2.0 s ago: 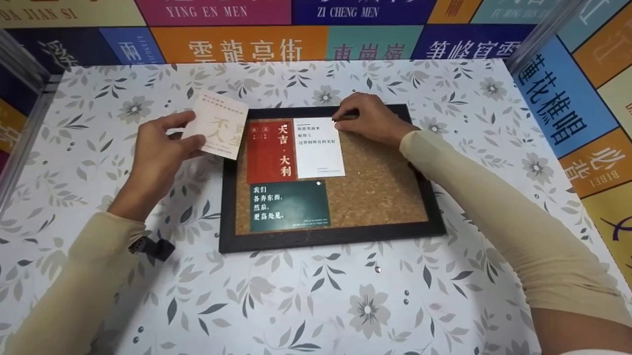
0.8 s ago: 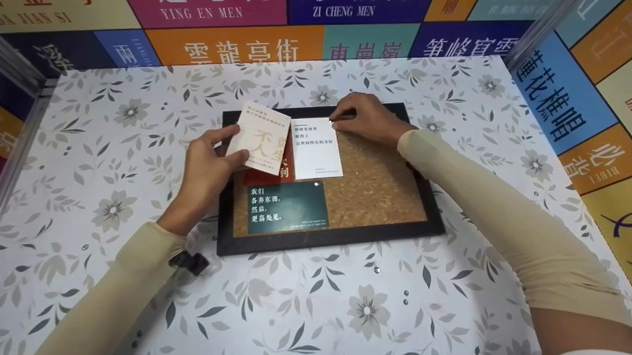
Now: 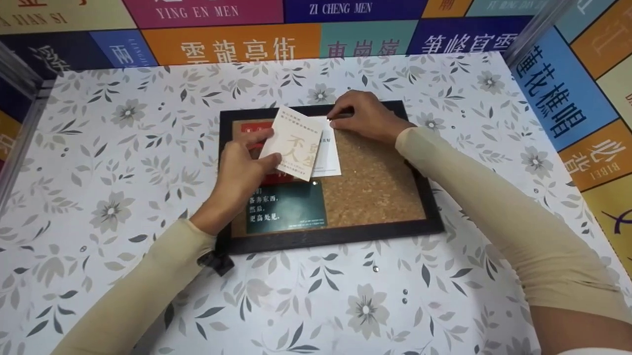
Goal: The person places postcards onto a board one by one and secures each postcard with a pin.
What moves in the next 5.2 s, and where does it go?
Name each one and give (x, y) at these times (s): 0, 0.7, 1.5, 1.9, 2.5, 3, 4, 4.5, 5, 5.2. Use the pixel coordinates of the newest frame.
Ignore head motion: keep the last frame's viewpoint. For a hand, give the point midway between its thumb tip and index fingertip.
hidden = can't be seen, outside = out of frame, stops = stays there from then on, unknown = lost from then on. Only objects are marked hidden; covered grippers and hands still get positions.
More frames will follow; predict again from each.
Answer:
cream postcard with gold characters: (292, 143) (320, 154) (341, 165) (347, 169) (357, 179) (366, 181) stops
left hand: (282, 140) (312, 150) (334, 158) (339, 163) (350, 184) (357, 189) (358, 192) stops

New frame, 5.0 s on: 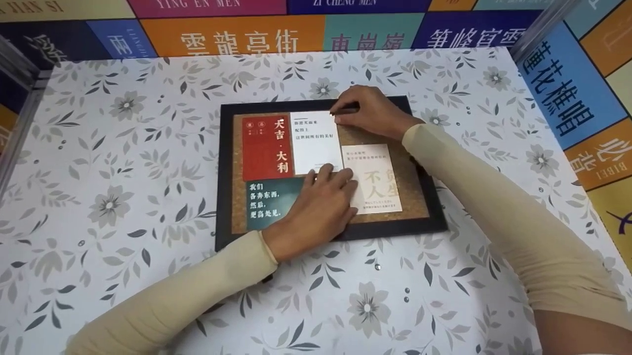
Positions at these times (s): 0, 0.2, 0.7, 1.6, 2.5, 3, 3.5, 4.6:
right hand: (338, 112) (339, 110) (342, 129) (379, 209) (382, 253) (384, 265) stops

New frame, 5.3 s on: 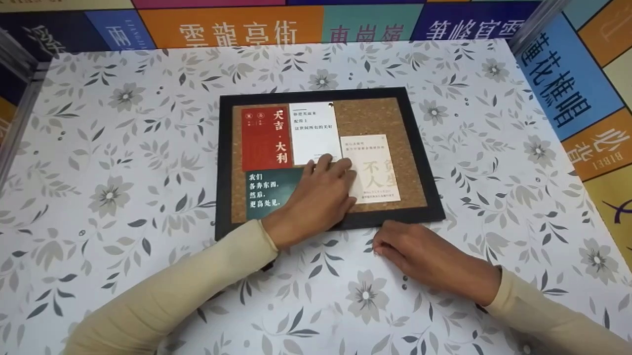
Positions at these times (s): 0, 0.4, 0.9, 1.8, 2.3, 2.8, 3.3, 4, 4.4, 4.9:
small metal pushpin: (374, 251) (374, 252) (374, 252) (391, 190) (391, 168) (391, 160) (390, 155) (387, 147) (386, 140) (384, 137)
right hand: (381, 246) (383, 246) (381, 244) (396, 186) (399, 164) (398, 154) (398, 151) (395, 142) (395, 136) (392, 132)

